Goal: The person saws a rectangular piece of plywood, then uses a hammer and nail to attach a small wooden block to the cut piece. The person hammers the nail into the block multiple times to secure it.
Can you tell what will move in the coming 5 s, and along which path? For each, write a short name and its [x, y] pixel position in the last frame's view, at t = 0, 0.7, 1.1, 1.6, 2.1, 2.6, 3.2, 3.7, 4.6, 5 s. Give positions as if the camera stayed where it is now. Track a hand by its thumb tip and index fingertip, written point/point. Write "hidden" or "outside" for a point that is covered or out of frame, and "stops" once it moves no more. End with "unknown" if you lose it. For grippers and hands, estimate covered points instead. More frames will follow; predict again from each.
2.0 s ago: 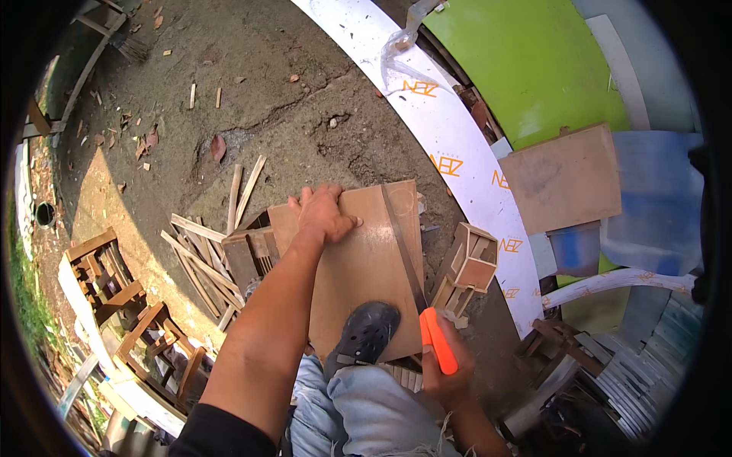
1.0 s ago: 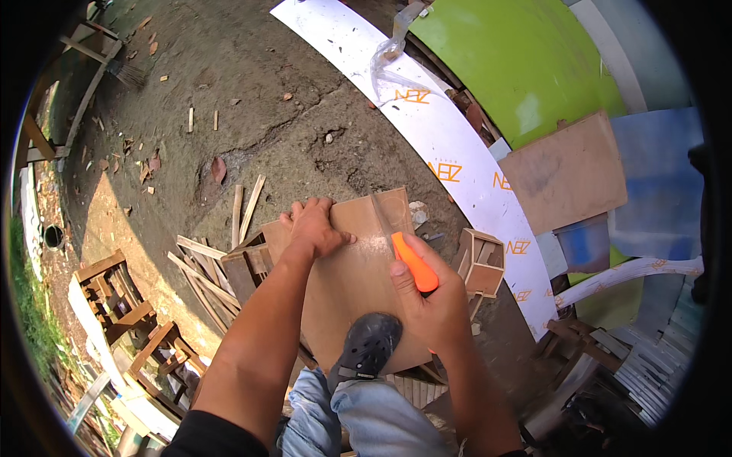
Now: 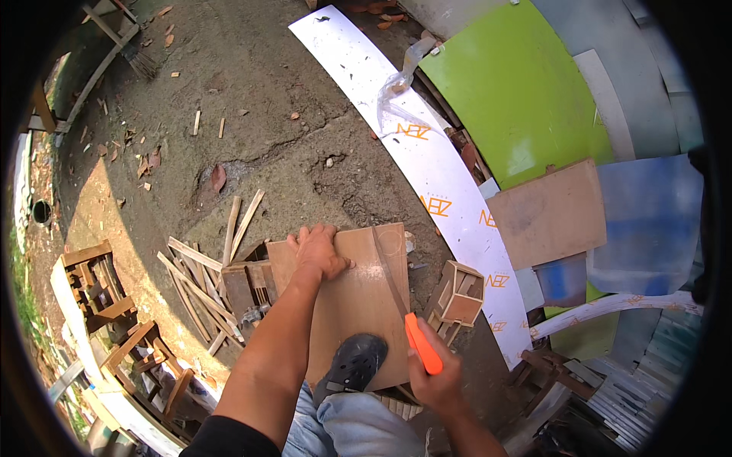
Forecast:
hand saw with orange handle: [404, 306] [387, 256] [385, 250] [418, 291] [457, 343] [434, 309] [409, 285] [400, 308] [399, 281] [386, 261]
right hand: [408, 346]/[420, 313] [395, 302]/[405, 276] [395, 292]/[401, 268] [440, 325]/[447, 302] [494, 415]/[503, 377] [453, 366]/[463, 340] [420, 339]/[434, 312] [405, 363]/[417, 333] [407, 333]/[418, 301] [391, 305]/[403, 273]

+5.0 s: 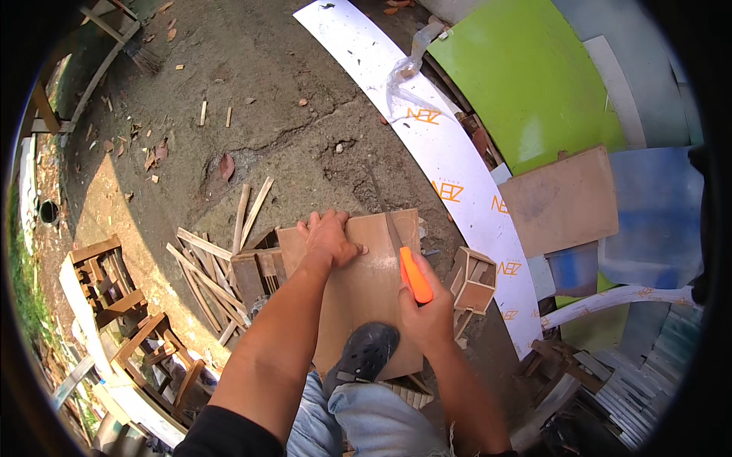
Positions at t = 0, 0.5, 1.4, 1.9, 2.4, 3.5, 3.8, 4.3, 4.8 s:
hand saw with orange handle: [399, 246] [401, 250] [421, 310] [425, 323] [426, 323] [427, 320] [396, 238] [401, 242] [431, 279]
right hand: [404, 292]/[416, 258] [410, 304]/[419, 276] [431, 352]/[443, 317] [434, 365]/[446, 330] [433, 369]/[445, 334] [435, 368]/[447, 333] [406, 285]/[413, 255] [409, 287]/[417, 257] [447, 312]/[452, 287]

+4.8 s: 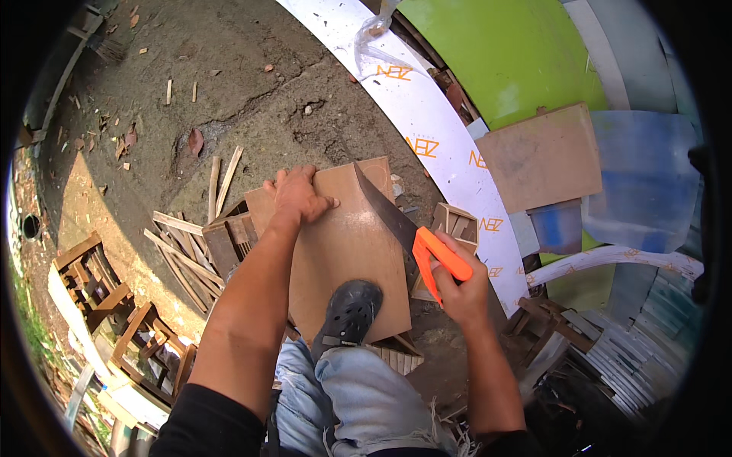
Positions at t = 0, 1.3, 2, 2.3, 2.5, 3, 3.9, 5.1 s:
hand saw with orange handle: [408, 232] [381, 223] [382, 224] [394, 225] [402, 232] [387, 201] [413, 271] [383, 178]
left hand: [334, 204]/[315, 176] [325, 183]/[308, 161] [327, 185]/[312, 161] [343, 184]/[329, 161] [344, 187]/[330, 164] [341, 186]/[327, 162] [345, 183]/[330, 159] [345, 186]/[332, 164]
right hand: [428, 266]/[431, 239] [398, 288]/[406, 242] [383, 278]/[398, 236] [396, 280]/[412, 240] [402, 285]/[415, 247] [389, 250]/[400, 210] [419, 314]/[436, 269] [395, 228]/[402, 191]

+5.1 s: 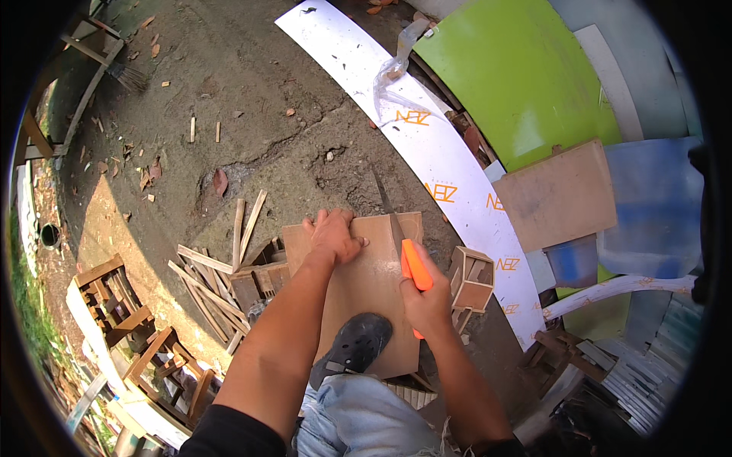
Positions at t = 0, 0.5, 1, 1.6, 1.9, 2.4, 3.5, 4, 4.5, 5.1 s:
hand saw with orange handle: [400, 242] [404, 250] [406, 254] [414, 299] [398, 233] [404, 254] [418, 292] [433, 328] [423, 295] [406, 246]
right hand: [410, 289]/[418, 254] [414, 305]/[421, 268] [413, 311]/[422, 275] [426, 349]/[436, 313] [408, 276]/[413, 241] [417, 299]/[425, 264] [429, 337]/[435, 299] [443, 378]/[452, 342] [433, 338]/[440, 303] [407, 263]/[417, 234]

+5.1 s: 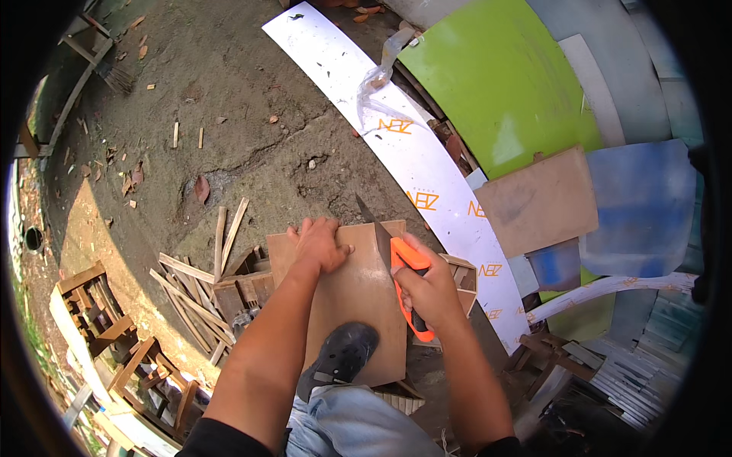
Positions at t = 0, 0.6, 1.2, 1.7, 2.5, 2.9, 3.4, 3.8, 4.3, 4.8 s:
hand saw with orange handle: [391, 254] [389, 278] [423, 349] [384, 250] [402, 296] [387, 244] [401, 298] [414, 325] [391, 255] [381, 235]
left hand: [350, 251]/[337, 227] [340, 264]/[326, 231] [349, 264]/[329, 229] [351, 257]/[334, 227] [356, 261]/[340, 234] [353, 257]/[338, 230] stops
right hand: [393, 271]/[401, 241] [382, 325]/[401, 289] [423, 402]/[438, 361] [391, 291]/[400, 254] [417, 339]/[423, 303] [396, 274]/[400, 242] [410, 341]/[416, 305] [422, 370]/[429, 330] [401, 290]/[405, 256] [391, 255]/[394, 223]

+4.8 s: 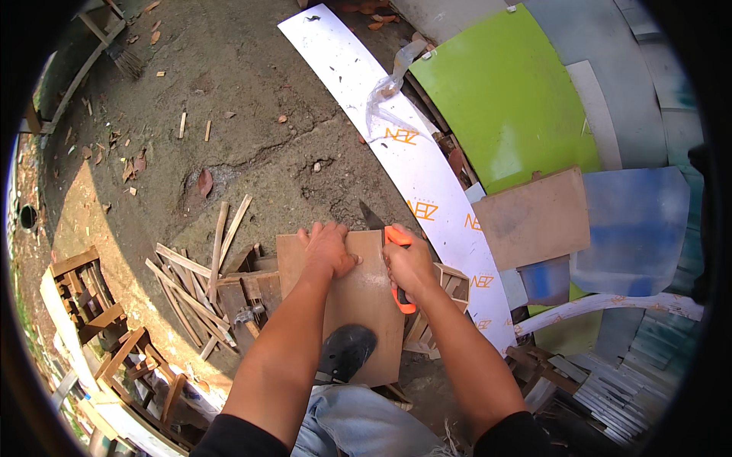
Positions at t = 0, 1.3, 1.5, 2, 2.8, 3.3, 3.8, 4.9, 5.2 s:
hand saw with orange handle: [388, 242] [391, 251] [394, 259] [392, 249] [397, 263] [388, 249] [399, 267] [440, 324] [523, 350]
left hand: [358, 259]/[345, 233] [361, 262]/[349, 237] [362, 260]/[348, 234] [361, 261]/[348, 238] [359, 260]/[347, 235] [357, 259]/[346, 236] [359, 261]/[346, 237] [357, 258]/[344, 233] [357, 254]/[342, 219]
right hand: [396, 262]/[400, 232] [403, 264]/[405, 235] [404, 279]/[407, 247] [394, 261]/[396, 232] [405, 288]/[408, 253] [392, 259]/[397, 225] [414, 288]/[413, 254] [470, 366]/[473, 318] [560, 432]/[575, 376]

